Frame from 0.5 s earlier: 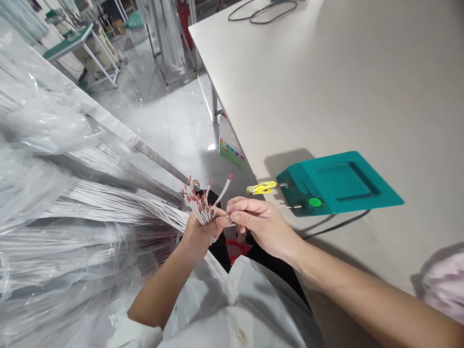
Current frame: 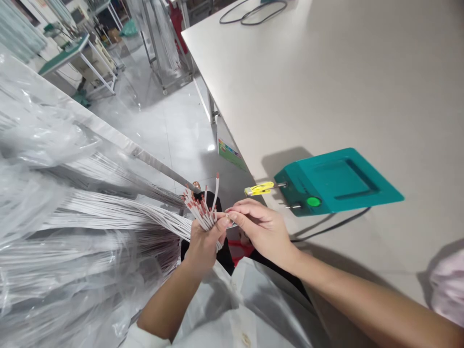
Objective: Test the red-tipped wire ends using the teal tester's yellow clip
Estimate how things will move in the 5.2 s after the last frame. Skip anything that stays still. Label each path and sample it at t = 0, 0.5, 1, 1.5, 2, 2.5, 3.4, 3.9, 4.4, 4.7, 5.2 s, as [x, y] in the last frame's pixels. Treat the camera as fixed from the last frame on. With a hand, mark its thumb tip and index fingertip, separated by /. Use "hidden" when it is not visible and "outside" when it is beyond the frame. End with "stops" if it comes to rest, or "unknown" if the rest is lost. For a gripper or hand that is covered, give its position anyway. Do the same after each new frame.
bundle of white red-tipped wires: [204, 218] [212, 219] [213, 219] [217, 216] [223, 197] [229, 194] [212, 201] [216, 218] [223, 217] [203, 211] [210, 214]
left hand: [226, 217]/[230, 224] [230, 221]/[231, 229] [232, 218]/[234, 229] [232, 219]/[232, 223] [245, 204]/[240, 191] [252, 200]/[245, 189] [237, 205]/[230, 192] [239, 228]/[237, 210] [239, 225]/[239, 228] [222, 207]/[224, 205] [225, 212]/[229, 210]
right hand: [230, 212]/[227, 215] [242, 220]/[235, 220] [242, 216]/[233, 218] [248, 222]/[252, 235] [279, 186]/[266, 185] [281, 181]/[277, 194] [256, 204]/[248, 195] [235, 218]/[233, 222] [233, 219]/[232, 221] [239, 211]/[244, 224] [236, 222]/[233, 223]

